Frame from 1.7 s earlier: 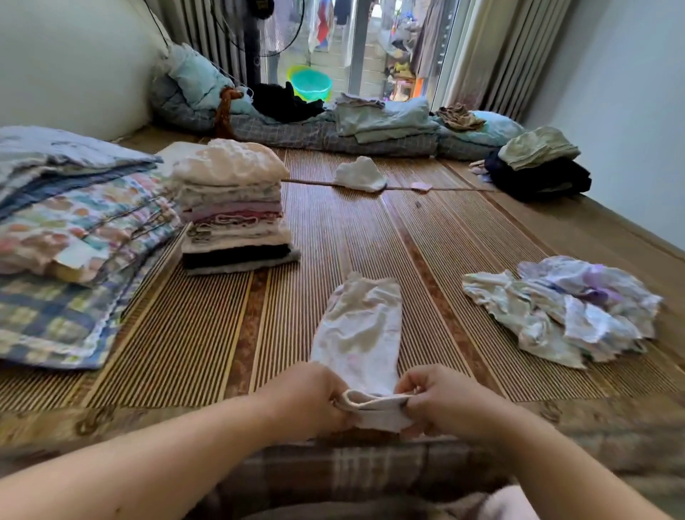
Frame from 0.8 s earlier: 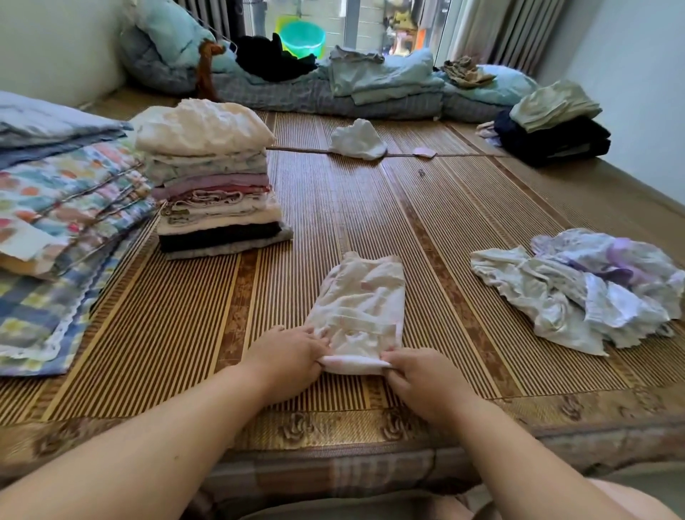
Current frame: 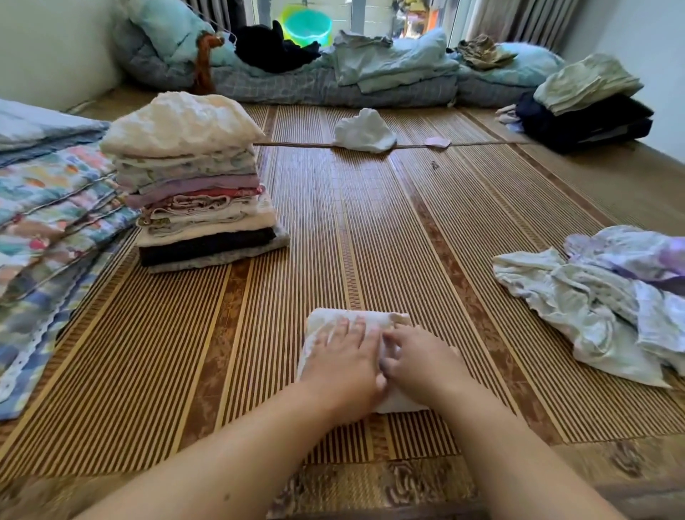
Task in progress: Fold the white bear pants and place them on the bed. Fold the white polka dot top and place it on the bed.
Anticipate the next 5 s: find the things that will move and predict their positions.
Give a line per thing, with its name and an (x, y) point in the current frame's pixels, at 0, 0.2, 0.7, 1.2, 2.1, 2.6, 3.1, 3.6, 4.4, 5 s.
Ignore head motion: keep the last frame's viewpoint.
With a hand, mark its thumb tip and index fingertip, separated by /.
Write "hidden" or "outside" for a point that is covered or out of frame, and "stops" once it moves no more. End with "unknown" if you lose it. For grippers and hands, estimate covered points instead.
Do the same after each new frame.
white bear pants: (359, 354) (345, 345) (213, 304) (215, 315) stops
white polka dot top: (573, 311) (573, 311) (573, 311) (573, 311) (578, 318) (603, 265) (406, 259) (380, 377) (408, 327) (388, 351)
left hand: (381, 365)/(377, 315) (368, 359)/(364, 315) (227, 326)/(216, 283) (415, 355)/(431, 311) (597, 264)/(591, 270) outside/(677, 151) (352, 159)/(359, 177) (415, 239)/(419, 231) (232, 68)/(273, 55) (304, 213)/(287, 218)
right hand: (381, 352)/(374, 337) (366, 338)/(366, 312) (351, 337)/(360, 304) (437, 331)/(447, 294) (630, 343)/(640, 332) (655, 251)/outside (513, 272)/(505, 279) (447, 230)/(451, 170) (626, 67)/(611, 125) (441, 194)/(455, 198)

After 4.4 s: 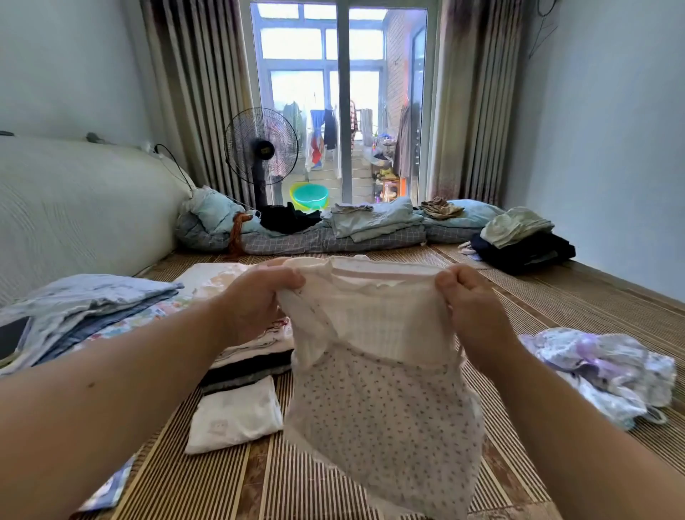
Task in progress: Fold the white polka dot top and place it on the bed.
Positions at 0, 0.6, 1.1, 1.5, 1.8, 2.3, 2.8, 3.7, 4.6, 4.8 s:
white polka dot top: (380, 386) (383, 427) (382, 461) (383, 461) (384, 468) (385, 446) (384, 451) (420, 463) (440, 484) (433, 452)
left hand: (304, 286)/(313, 273) (322, 334)/(310, 338) (320, 404)/(300, 383) (316, 387)/(315, 385) (351, 383)/(345, 384) (342, 359)/(343, 364) (325, 464)/(331, 462) outside/(453, 516) (402, 512)/(405, 512) (382, 427)/(379, 437)
right hand: (438, 270)/(437, 291) (401, 316)/(409, 318) (427, 409)/(451, 409) (436, 386)/(441, 378) (416, 385)/(423, 380) (419, 364)/(422, 356) (455, 483)/(444, 477) (443, 490)/(424, 487) (475, 495)/(468, 510) (452, 404)/(446, 413)

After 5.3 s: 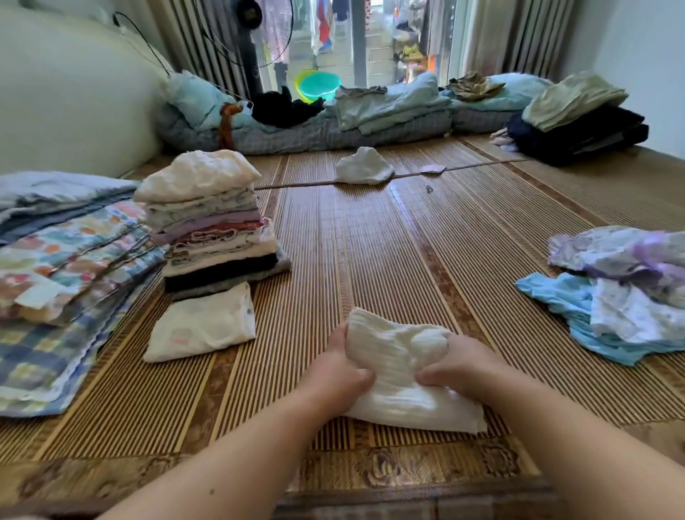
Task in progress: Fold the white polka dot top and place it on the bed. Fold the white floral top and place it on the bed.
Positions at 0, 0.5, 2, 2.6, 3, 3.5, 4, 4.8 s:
white polka dot top: (405, 373) (293, 311) hidden hidden (196, 316) stops
white floral top with purple bow: (632, 277) (632, 277) (632, 277) (573, 257) (392, 277) (394, 368) (419, 397) (417, 353)
left hand: (374, 369)/(352, 315) (247, 324)/(260, 289) (590, 352)/(597, 298) (593, 201)/(603, 208) (287, 233)/(302, 240) (286, 327)/(297, 313) (350, 397)/(385, 380) (349, 335)/(325, 277)
right hand: (416, 379)/(427, 358) (322, 307)/(329, 237) (655, 344)/(675, 305) (624, 273)/(656, 254) (491, 261)/(516, 286) (324, 384)/(318, 359) (397, 303)/(436, 279) (388, 236)/(354, 239)

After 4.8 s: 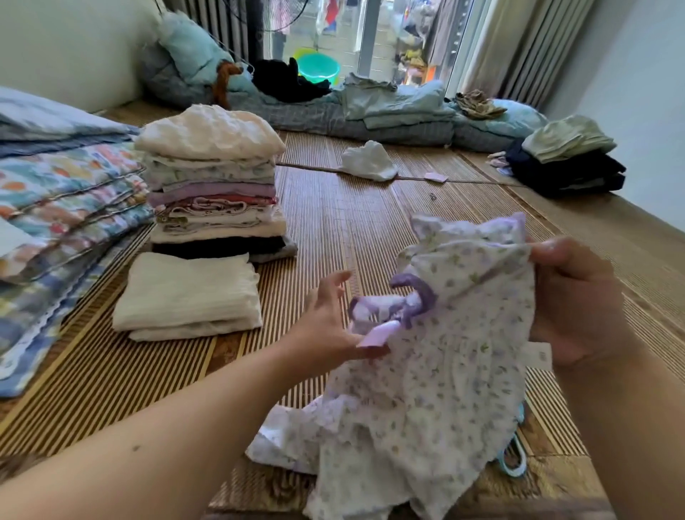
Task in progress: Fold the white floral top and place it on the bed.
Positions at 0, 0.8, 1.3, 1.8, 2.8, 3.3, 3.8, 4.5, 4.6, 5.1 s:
white floral top with purple bow: (433, 365) (410, 435) (415, 411) (435, 266) (556, 202) (560, 259) (396, 222) (408, 279) (396, 321) (377, 364)
left hand: (391, 342)/(364, 275) (395, 330)/(403, 337) (339, 312)/(352, 315) outside outside (487, 25)/(479, 10) (397, 90)/(392, 101) (386, 282)/(368, 284) (380, 369)/(366, 366) (360, 376)/(353, 385)
right hand: (493, 248)/(445, 244) (391, 371)/(365, 328) (447, 349)/(465, 352) (658, 12)/outside outside outside (467, 71)/(452, 71) (460, 280)/(456, 287) (468, 369)/(458, 374) (428, 345)/(413, 335)

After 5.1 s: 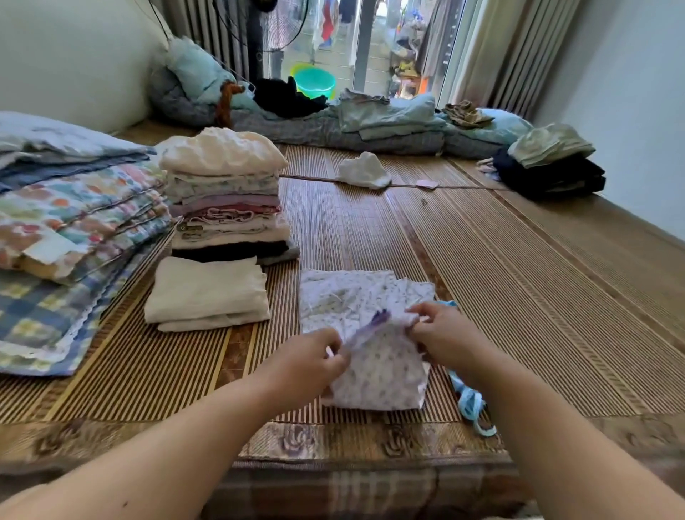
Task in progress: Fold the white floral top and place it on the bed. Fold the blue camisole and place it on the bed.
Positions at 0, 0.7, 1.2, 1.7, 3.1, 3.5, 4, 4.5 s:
white floral top with purple bow: (366, 338) (364, 322) (357, 347) (347, 351) (208, 279) (198, 274) stops
blue camisole: (467, 391) (467, 391) (467, 391) (467, 391) (467, 391) (467, 391) (481, 352) (536, 301)
left hand: (353, 350)/(348, 358) (339, 369)/(353, 364) (324, 301)/(327, 308) (326, 342)/(297, 323) (177, 279)/(167, 251) (286, 287)/(291, 241) (463, 368)/(464, 357) (442, 244)/(454, 256)
right hand: (410, 326)/(398, 318) (397, 366)/(381, 359) (393, 306)/(389, 292) (375, 327)/(411, 323) (233, 267)/(238, 247) (329, 270)/(343, 242) (481, 367)/(496, 375) (540, 267)/(540, 264)

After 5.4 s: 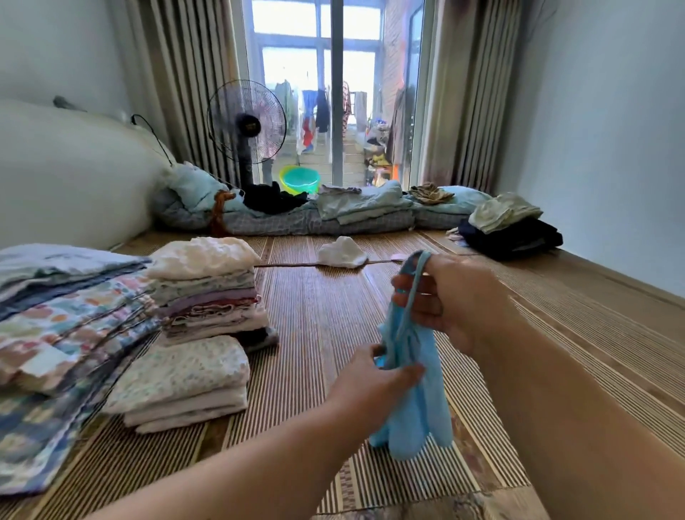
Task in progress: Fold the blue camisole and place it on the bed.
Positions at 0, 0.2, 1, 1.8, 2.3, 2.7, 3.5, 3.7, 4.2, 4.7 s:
blue camisole: (412, 370) (410, 366) (447, 387) (449, 382) (398, 386) (400, 347) (384, 404) (384, 404) (385, 392) (386, 375)
left hand: (427, 367)/(398, 350) (381, 344)/(394, 356) (452, 305)/(462, 318) (371, 292)/(374, 283) (298, 266)/(316, 259) (309, 195)/(321, 194) (350, 317)/(345, 309) (363, 379)/(364, 366) (327, 419)/(331, 424) (309, 342)/(322, 347)
right hand: (411, 261)/(401, 264) (437, 240)/(423, 246) (445, 224)/(435, 226) (474, 239)/(460, 241) (466, 237)/(455, 218) (471, 183)/(464, 169) (400, 321)/(406, 305) (408, 367)/(405, 362) (454, 414)/(459, 425) (468, 373)/(450, 379)

